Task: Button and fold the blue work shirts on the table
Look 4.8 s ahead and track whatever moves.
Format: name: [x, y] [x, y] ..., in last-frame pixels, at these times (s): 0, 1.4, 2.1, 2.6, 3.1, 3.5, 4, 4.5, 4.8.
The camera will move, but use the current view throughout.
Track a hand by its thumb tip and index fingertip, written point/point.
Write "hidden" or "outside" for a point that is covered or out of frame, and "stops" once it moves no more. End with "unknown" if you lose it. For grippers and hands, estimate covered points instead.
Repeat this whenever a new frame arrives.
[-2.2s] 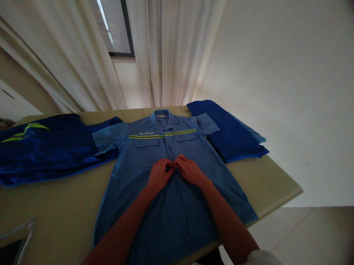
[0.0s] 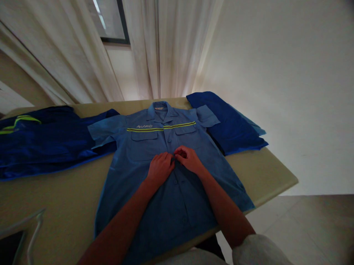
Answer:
left hand: [172, 161]/[172, 162] [173, 159]/[173, 161] [177, 164]/[176, 164] [175, 163]/[176, 162] [175, 162]/[174, 158] [172, 160]/[172, 158] [172, 157]/[173, 157] [173, 163]/[175, 164] [173, 187]/[177, 185]
right hand: [175, 156]/[175, 155] [178, 160]/[175, 159] [176, 157]/[176, 158] [176, 156]/[175, 160] [176, 155]/[176, 159] [176, 155]/[176, 158] [175, 156]/[177, 156] [188, 184]/[185, 181] [185, 184]/[185, 183]

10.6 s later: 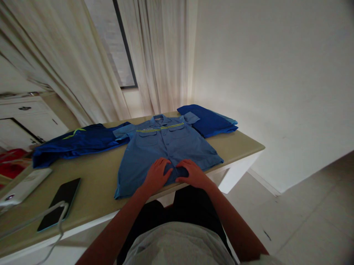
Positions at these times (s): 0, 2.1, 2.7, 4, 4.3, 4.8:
blue short-sleeved work shirt with yellow chest stripe: [167, 151] [169, 161] [168, 156] [169, 161] [172, 156] [172, 162]
left hand: [171, 168]/[173, 163] [125, 127]/[122, 124] [157, 122]/[154, 121] [130, 130]/[124, 132] [133, 116]/[135, 117] [129, 142]/[132, 139]
right hand: [175, 175]/[176, 166] [157, 145]/[159, 137] [158, 144]/[160, 137] [169, 136]/[166, 134] stops

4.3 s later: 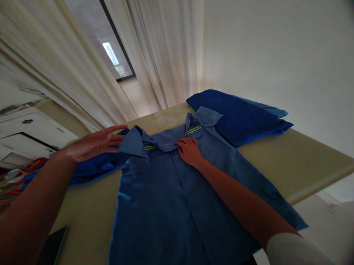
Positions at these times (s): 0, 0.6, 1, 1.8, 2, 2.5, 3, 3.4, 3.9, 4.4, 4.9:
blue short-sleeved work shirt with yellow chest stripe: [185, 185] [186, 188] [187, 189] [183, 188] [185, 188] [184, 188] [187, 192] [184, 190] [184, 182] [186, 181] [184, 175]
left hand: [117, 135]/[127, 130] [125, 164]/[130, 157] [121, 165]/[126, 155] [149, 152]/[151, 145] [149, 150]/[152, 142] [150, 153]/[151, 142] [129, 171]/[133, 164] [128, 163]/[128, 159] [176, 140]/[175, 135] [187, 132]/[186, 128] [188, 132]/[187, 128]
right hand: [180, 148]/[175, 144] [179, 148]/[175, 144] [179, 148]/[176, 144] [179, 148]/[175, 144] [179, 148]/[175, 144] [179, 148]/[175, 144] [159, 170]/[154, 162] [161, 168]/[163, 167] [191, 131]/[191, 131] [214, 119]/[222, 112] [205, 117]/[211, 113]

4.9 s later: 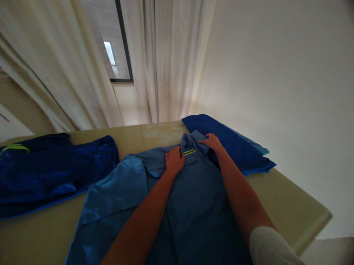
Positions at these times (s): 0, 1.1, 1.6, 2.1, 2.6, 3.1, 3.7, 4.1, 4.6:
blue short-sleeved work shirt with yellow chest stripe: [169, 206] [169, 205] [169, 207] [168, 207] [168, 209] [166, 216] [169, 219] stops
left hand: [182, 154]/[181, 149] [190, 158]/[191, 151] unknown
right hand: [200, 140]/[205, 138] [208, 134]/[206, 124] [188, 151]/[187, 144] [182, 144]/[185, 145] [181, 145]/[184, 145] [169, 149]/[168, 144] [145, 185]/[140, 171] [145, 183]/[141, 170] [146, 182]/[140, 167]

